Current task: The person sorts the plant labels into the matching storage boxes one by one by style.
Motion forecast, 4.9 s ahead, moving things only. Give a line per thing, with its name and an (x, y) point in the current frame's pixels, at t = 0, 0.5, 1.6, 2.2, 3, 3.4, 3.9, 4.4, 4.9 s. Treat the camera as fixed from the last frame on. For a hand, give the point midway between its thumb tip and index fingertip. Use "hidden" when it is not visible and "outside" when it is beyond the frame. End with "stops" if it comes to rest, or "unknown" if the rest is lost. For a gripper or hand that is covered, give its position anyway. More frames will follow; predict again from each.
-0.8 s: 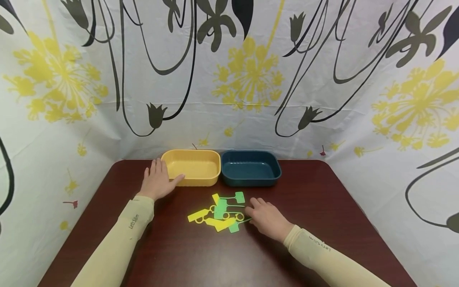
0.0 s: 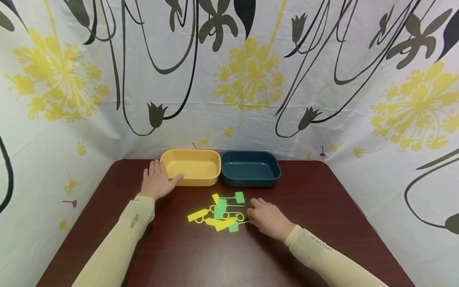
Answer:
green T-shaped plant label: (235, 227) (238, 225) (246, 209) (250, 207) (248, 194) (246, 187) (247, 183) (246, 182) (248, 176)
yellow plant label with ring: (226, 223) (227, 223) (235, 222) (238, 219) (242, 207) (244, 195) (246, 195) (244, 195) (252, 214)
right hand: (254, 221) (259, 220) (265, 205) (267, 201) (266, 192) (266, 188) (265, 186) stops

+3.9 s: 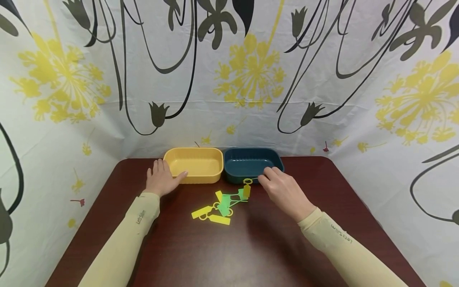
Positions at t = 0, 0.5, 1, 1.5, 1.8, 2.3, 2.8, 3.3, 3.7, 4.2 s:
green T-shaped plant label: (249, 180) (248, 179) (249, 174) (250, 171) (251, 169) (250, 164) (246, 162) (243, 161) (244, 161) (246, 165)
yellow plant label with ring: (247, 191) (244, 191) (252, 211) stops
right hand: (267, 183) (264, 183) (264, 182) (265, 180) (265, 177) (263, 171) (260, 165) (256, 161) stops

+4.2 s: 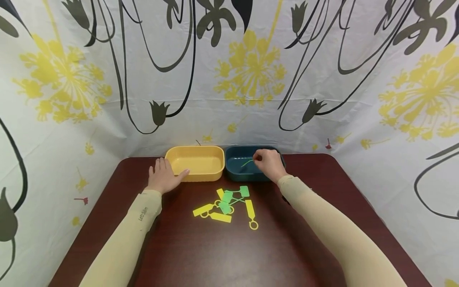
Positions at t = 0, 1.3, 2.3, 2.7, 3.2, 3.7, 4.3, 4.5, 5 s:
right hand: (257, 160) (258, 164) (254, 166) (250, 172) (248, 182) (246, 188) (241, 197) (240, 200) (239, 201)

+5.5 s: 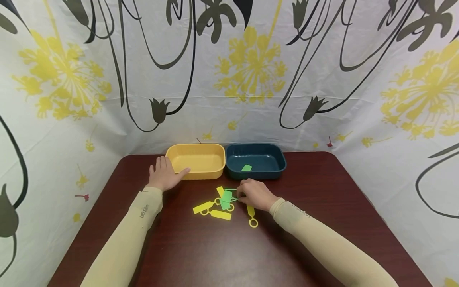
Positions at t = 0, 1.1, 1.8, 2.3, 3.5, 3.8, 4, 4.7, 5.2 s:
green T-shaped plant label: (226, 204) (226, 202) (226, 198) (225, 193) (230, 175) (231, 172) (232, 170) (234, 165) (235, 162)
right hand: (241, 199) (244, 199) (245, 195) (244, 193) (250, 177) (251, 175) (251, 174) (252, 168) (253, 165)

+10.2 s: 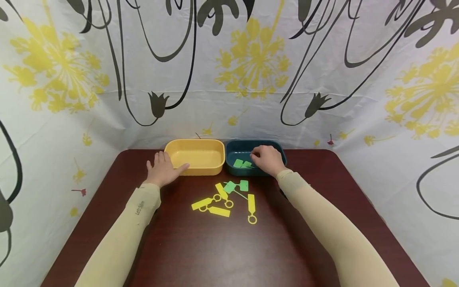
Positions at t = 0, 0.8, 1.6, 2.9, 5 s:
right hand: (254, 156) (248, 162) (244, 173) (242, 193) (243, 194)

